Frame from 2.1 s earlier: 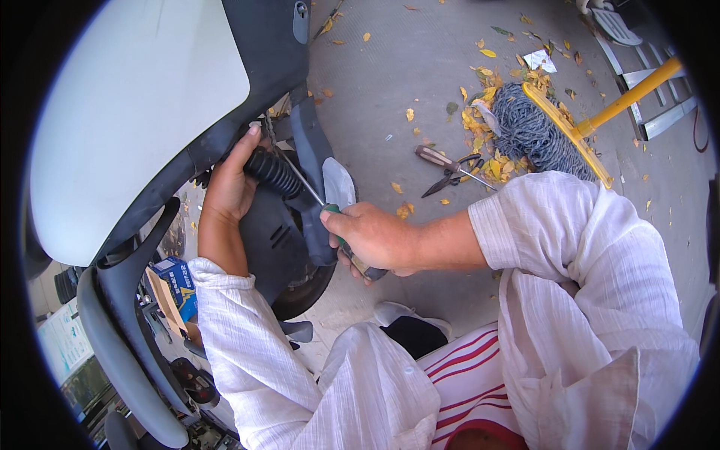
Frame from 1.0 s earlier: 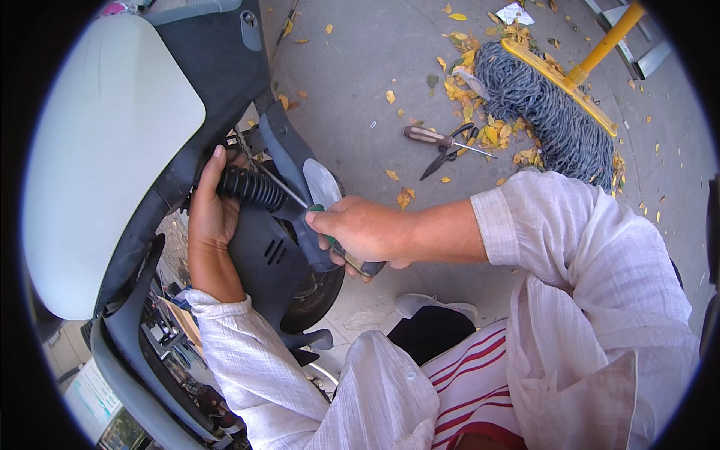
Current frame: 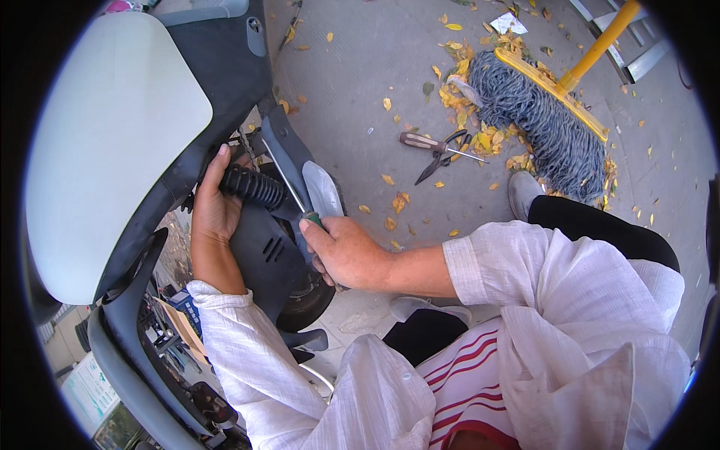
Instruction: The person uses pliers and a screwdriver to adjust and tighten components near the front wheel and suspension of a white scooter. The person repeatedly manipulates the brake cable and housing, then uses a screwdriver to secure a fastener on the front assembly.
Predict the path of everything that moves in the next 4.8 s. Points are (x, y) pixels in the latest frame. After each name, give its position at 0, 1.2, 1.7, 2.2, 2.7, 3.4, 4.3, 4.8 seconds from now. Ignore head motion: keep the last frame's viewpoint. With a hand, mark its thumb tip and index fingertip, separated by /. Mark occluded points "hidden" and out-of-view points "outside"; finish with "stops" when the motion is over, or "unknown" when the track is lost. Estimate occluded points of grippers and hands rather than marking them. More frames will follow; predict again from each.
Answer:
green-handled screwdriver: (305, 214) (300, 314) (299, 297) (288, 303) (288, 303) (289, 307) (290, 299) (292, 300)
brown-handled screwdriver: (435, 146) (430, 139) (405, 67) stops
yellow-and-black long-nose pliers: (442, 157) (442, 157) (438, 155) (316, 115) (277, 133) (274, 138) (315, 117) (282, 135)
left hand: (222, 146)/(238, 146) (315, 347)/(311, 322) (313, 330)/(310, 308) (303, 333)/(300, 313) (305, 335)/(300, 315) (306, 339)/(300, 318) (305, 331)/(301, 313) (308, 332)/(304, 315)
right hand: (302, 223)/(316, 250) (429, 129)/(418, 131) (460, 157)/(451, 151) (349, 131)/(357, 131) (303, 149)/(323, 142) (300, 156)/(318, 148) (326, 142)/(348, 132) (293, 161)/(314, 144)

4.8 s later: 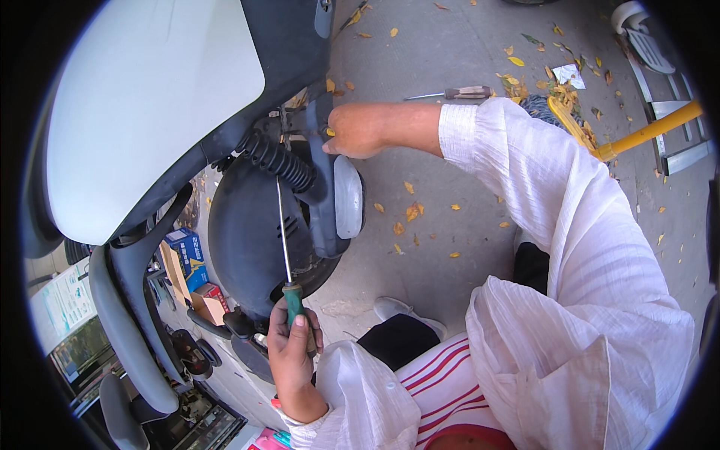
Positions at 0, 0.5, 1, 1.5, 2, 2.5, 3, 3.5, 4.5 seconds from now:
green-handled screwdriver: (290, 281) (287, 286) (284, 288) (283, 286) (285, 283) (276, 276) (220, 220) (220, 218) (237, 221)
left hand: (299, 314)/(298, 296) (295, 317)/(294, 299) (291, 319)/(290, 300) (290, 318)/(289, 299) (291, 314)/(290, 295) (283, 306)/(281, 288) (217, 238)/(209, 224) (215, 239)/(205, 220) (232, 246)/(221, 222)
right hand: (325, 152)/(349, 140) (320, 154)/(350, 141) (328, 144)/(353, 131) (328, 153)/(352, 138) (334, 147)/(360, 134) (326, 136)/(346, 129) (327, 138)/(344, 125) (325, 139)/(342, 128) (333, 137)/(357, 131)

